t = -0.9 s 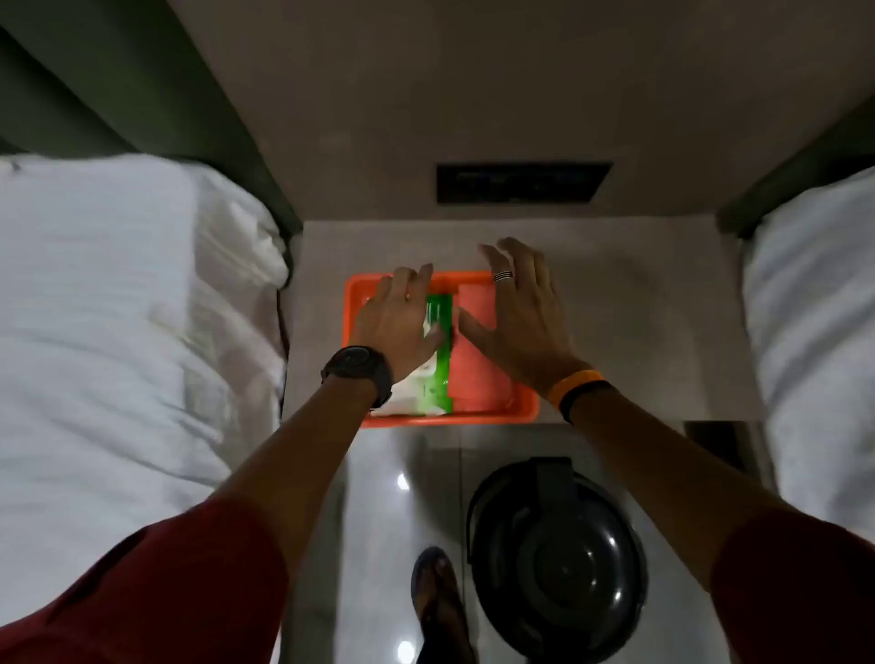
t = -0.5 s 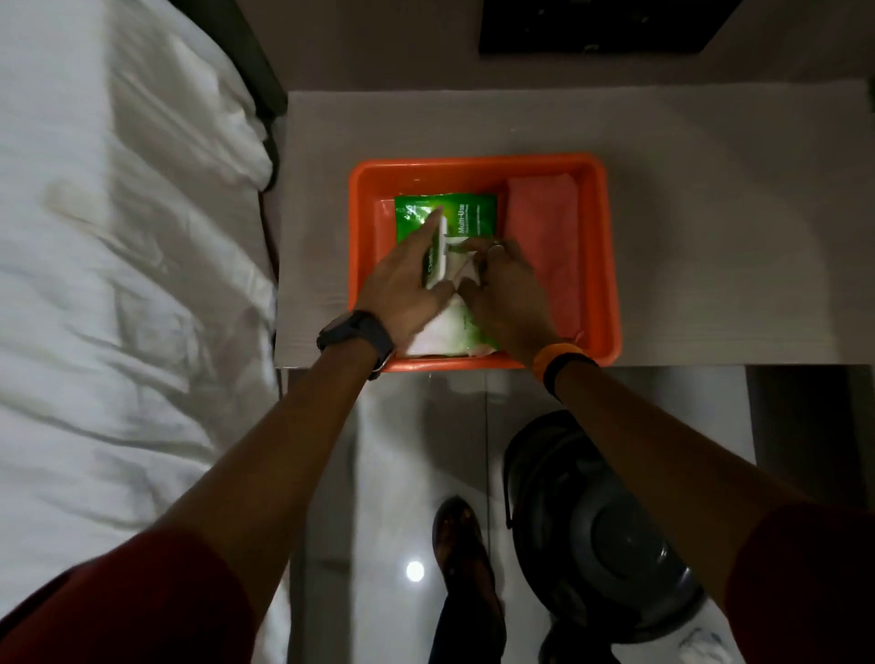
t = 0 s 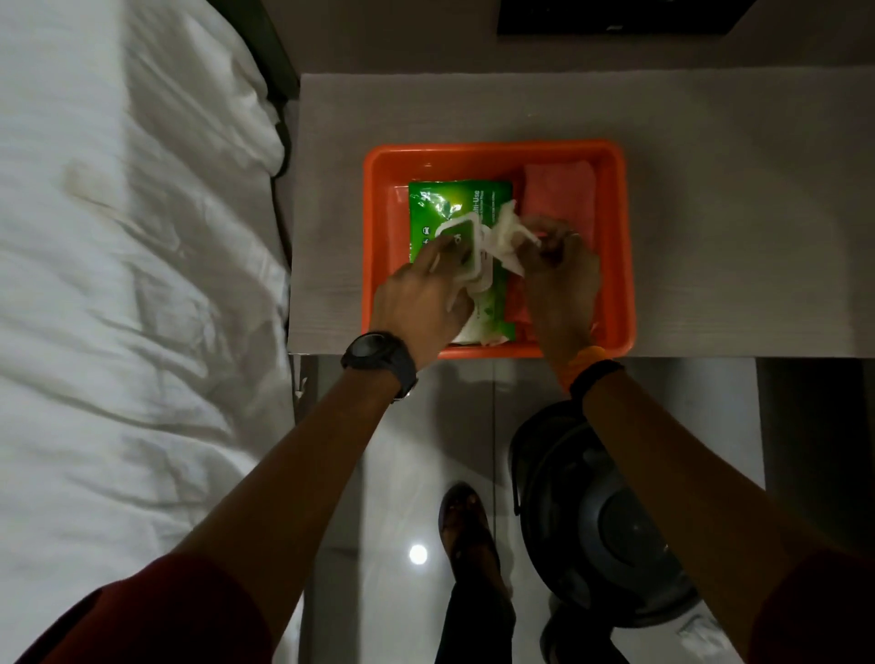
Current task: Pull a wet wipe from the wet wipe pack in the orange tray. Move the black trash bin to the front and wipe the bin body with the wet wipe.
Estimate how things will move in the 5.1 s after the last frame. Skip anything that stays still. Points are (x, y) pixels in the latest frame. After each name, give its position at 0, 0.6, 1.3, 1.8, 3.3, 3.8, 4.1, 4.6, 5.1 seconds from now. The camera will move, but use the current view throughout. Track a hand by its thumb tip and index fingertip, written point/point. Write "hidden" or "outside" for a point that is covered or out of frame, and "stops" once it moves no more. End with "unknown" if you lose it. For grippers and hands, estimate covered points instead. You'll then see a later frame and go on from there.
white wet wipe: (507, 238) (718, 423) (802, 526) (709, 452) (612, 478) (627, 524) (640, 546) (633, 543) (690, 555)
black pedal trash bin: (608, 518) (608, 518) (607, 523) (572, 525) (556, 523) (561, 554) (554, 564) (557, 553) (583, 534)
green wet wipe pack: (461, 260) (438, 265) (438, 265) (438, 265) (438, 265) (438, 265) hidden hidden hidden
left hand: (458, 298)/(461, 249) (615, 372)/(610, 343) (726, 542)/(707, 498) (608, 607)/(603, 571) (576, 578)/(575, 556) (593, 558)/(582, 540) (584, 533)/(572, 517) (566, 495)/(567, 491) (679, 550)/(642, 555)
right hand: (530, 239)/(531, 228) (757, 435)/(729, 406) (803, 532)/(793, 517) (731, 514)/(714, 497) (601, 502)/(589, 464) (632, 554)/(607, 512) (640, 563)/(621, 524) (637, 568)/(628, 523) (652, 587)/(652, 537)

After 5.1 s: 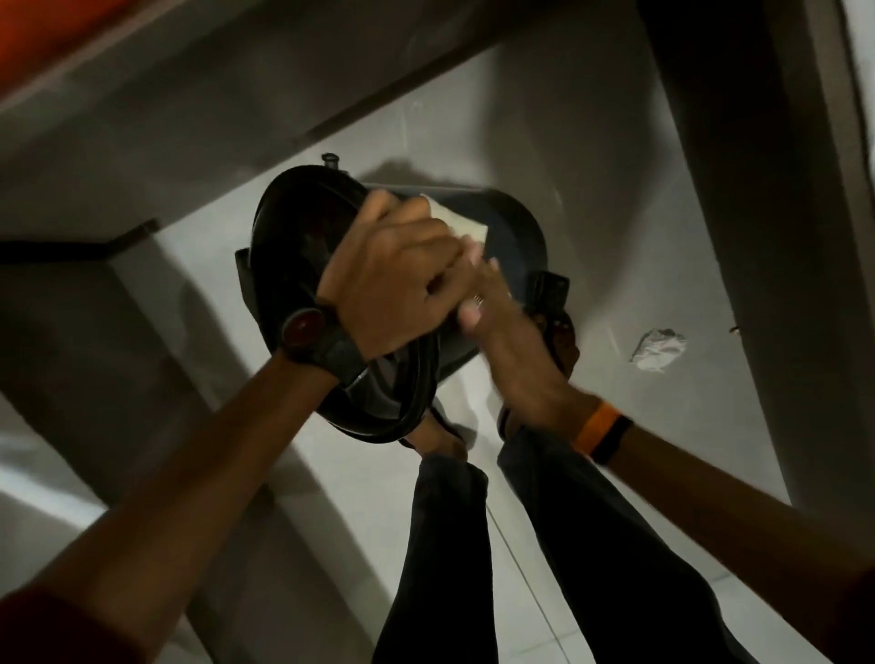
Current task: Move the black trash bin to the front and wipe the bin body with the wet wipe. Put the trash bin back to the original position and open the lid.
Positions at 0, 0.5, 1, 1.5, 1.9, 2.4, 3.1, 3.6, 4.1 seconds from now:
white wet wipe: (461, 230) (418, 267) (467, 282) (446, 255) (440, 243) (510, 237) (542, 364) (581, 407) (454, 295)
black pedal trash bin: (390, 294) (404, 295) (411, 295) (382, 264) (393, 296) (393, 264) (427, 254) (451, 265) (413, 246)
left hand: (467, 239)/(433, 274) (376, 198)/(370, 264) (375, 126)/(357, 216) (418, 202)/(377, 245) (396, 180)/(366, 233) (487, 200)/(445, 221) (489, 361)/(517, 266) (414, 279)/(365, 152) outside
right hand: (454, 306)/(442, 246) (435, 308)/(409, 255) (475, 335)/(463, 276) (452, 313)/(436, 257) (456, 298)/(438, 247) (504, 275)/(500, 240) (524, 350)/(518, 345) (603, 395)/(584, 383) (459, 280)/(435, 265)

